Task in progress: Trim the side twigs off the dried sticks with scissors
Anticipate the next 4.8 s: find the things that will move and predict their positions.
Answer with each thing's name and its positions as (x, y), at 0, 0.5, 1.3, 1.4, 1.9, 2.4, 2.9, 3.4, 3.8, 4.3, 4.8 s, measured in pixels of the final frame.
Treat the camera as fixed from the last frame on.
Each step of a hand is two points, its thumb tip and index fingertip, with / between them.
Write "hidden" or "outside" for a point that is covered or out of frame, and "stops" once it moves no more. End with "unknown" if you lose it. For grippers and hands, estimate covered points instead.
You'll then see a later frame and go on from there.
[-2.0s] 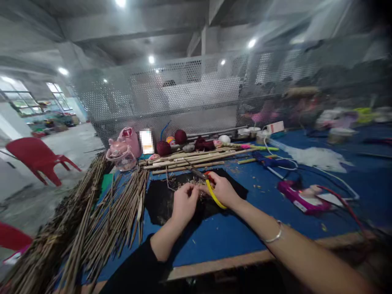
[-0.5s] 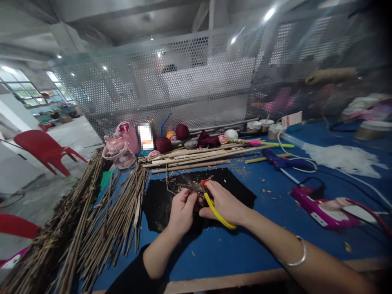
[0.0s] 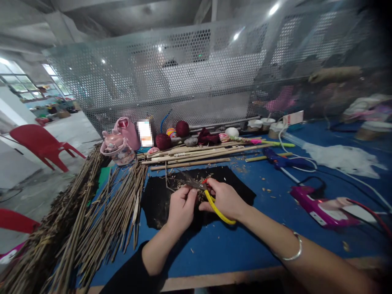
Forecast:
scissors with yellow and red handles: (203, 187) (203, 185) (203, 187) (203, 187) (210, 183) (213, 181) (215, 180) (205, 185) (201, 189) stops
left hand: (194, 189)/(196, 199) (193, 188)/(194, 199) (193, 189)/(199, 192) (194, 190)/(199, 193) (200, 195)/(203, 200) (204, 199)/(208, 202) (205, 199)/(207, 206) (190, 186)/(193, 187) (191, 190)/(195, 193) (190, 190)/(194, 196) (188, 190)/(193, 188)
right hand: (200, 207)/(206, 191) (199, 202)/(206, 193) (198, 204)/(207, 193) (198, 202)/(208, 194) (202, 192)/(206, 187) (204, 192)/(207, 189) (204, 191)/(206, 187) (198, 202)/(203, 188) (196, 210)/(201, 192) stops

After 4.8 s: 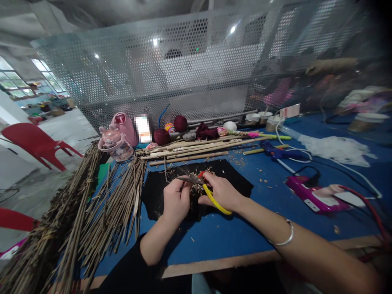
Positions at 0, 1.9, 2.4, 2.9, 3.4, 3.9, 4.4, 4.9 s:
scissors with yellow and red handles: (202, 182) (216, 161) (212, 157) (213, 158) (208, 162) (216, 158) (207, 160) (205, 163)
thin bent dried stick: (165, 173) hidden (188, 193) (208, 193) (215, 200) (221, 197) (207, 193) (197, 187)
left hand: (188, 182)/(192, 181) (169, 167)/(168, 162) (196, 184)/(196, 178) (211, 176)/(200, 179) (192, 169)/(193, 172) (192, 174)/(193, 176) (202, 179)/(203, 175) (193, 175)/(196, 172)
right hand: (197, 200)/(202, 185) (210, 165)/(216, 167) (198, 166)/(202, 167) (200, 170)/(204, 166) (199, 179)/(202, 172) (206, 173)/(209, 168) (198, 172)/(204, 174) (195, 179)/(201, 178)

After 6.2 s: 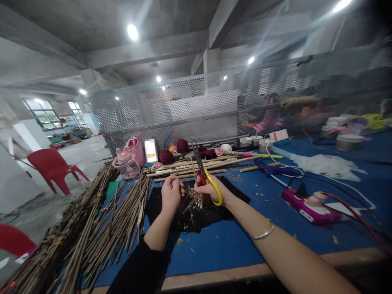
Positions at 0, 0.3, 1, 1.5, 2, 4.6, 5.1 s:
scissors with yellow and red handles: (203, 172) (199, 174) (198, 177) (229, 159) (227, 162) (220, 167) (212, 172)
thin bent dried stick: (191, 202) (193, 204) (208, 201) (229, 182) hidden (249, 181) (249, 181)
left hand: (180, 179)/(179, 179) (182, 179)/(183, 180) (182, 181)/(185, 181) (178, 183)/(180, 185) (185, 183)/(185, 180) (166, 177)/(169, 177) (192, 191)/(187, 195)
right hand: (195, 190)/(199, 183) (193, 193)/(197, 186) (196, 195)/(198, 189) (226, 173)/(226, 170) (226, 170)/(229, 169) (221, 175)/(222, 171) (214, 177)/(216, 176)

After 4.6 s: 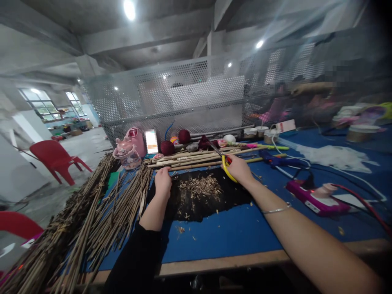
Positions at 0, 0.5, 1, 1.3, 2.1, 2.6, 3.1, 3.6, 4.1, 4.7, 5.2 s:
scissors with yellow and red handles: (223, 158) (215, 163) (207, 168) (208, 168) (215, 162) (206, 171) (204, 174) stops
left hand: (167, 168)/(171, 168) (194, 181)/(189, 185) (188, 179)/(188, 183) (189, 172)/(189, 179) (211, 185)/(209, 190) (195, 173)/(194, 177) (196, 173)/(195, 179) (194, 173)/(194, 177) (193, 173)/(193, 178) stops
right hand: (224, 166)/(225, 162) (216, 168)/(218, 167) (209, 177)/(210, 171) (209, 176)/(210, 173) (205, 175)/(210, 171) (202, 185)/(208, 177) (201, 187)/(206, 181) (202, 185)/(208, 182) (202, 184)/(209, 182) (204, 186)/(209, 181) (205, 189)/(208, 178)

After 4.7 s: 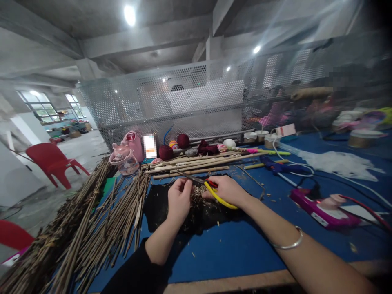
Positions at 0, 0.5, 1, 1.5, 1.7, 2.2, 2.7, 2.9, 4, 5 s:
left hand: (190, 181)/(192, 185) (189, 181)/(191, 187) (191, 182)/(192, 184) (189, 181)/(191, 182) (188, 181)/(190, 182) (188, 181)/(191, 186) (188, 180)/(190, 184) (185, 183)/(185, 184) (189, 190)/(188, 191) (186, 181)/(187, 182)
right hand: (203, 195)/(208, 189) (205, 199)/(207, 186) (206, 196)/(210, 189) (205, 195)/(211, 190) (206, 195)/(211, 191) (205, 199)/(207, 187) (206, 195)/(214, 192) (208, 187)/(215, 185) (207, 183)/(215, 185) (203, 198)/(208, 186)

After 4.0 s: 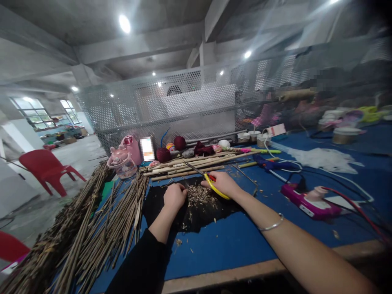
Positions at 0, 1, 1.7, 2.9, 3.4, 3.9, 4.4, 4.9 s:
left hand: (187, 190)/(186, 191) (183, 181)/(185, 182) (185, 181)/(187, 185) (199, 190)/(202, 190) (197, 189)/(199, 190) (186, 180)/(188, 180) stops
right hand: (203, 182)/(211, 184) (200, 196)/(205, 185) (202, 196)/(209, 188) (198, 189)/(202, 186) (203, 182)/(206, 180) (199, 192)/(202, 180) (200, 190)/(207, 185) (199, 195)/(200, 181)

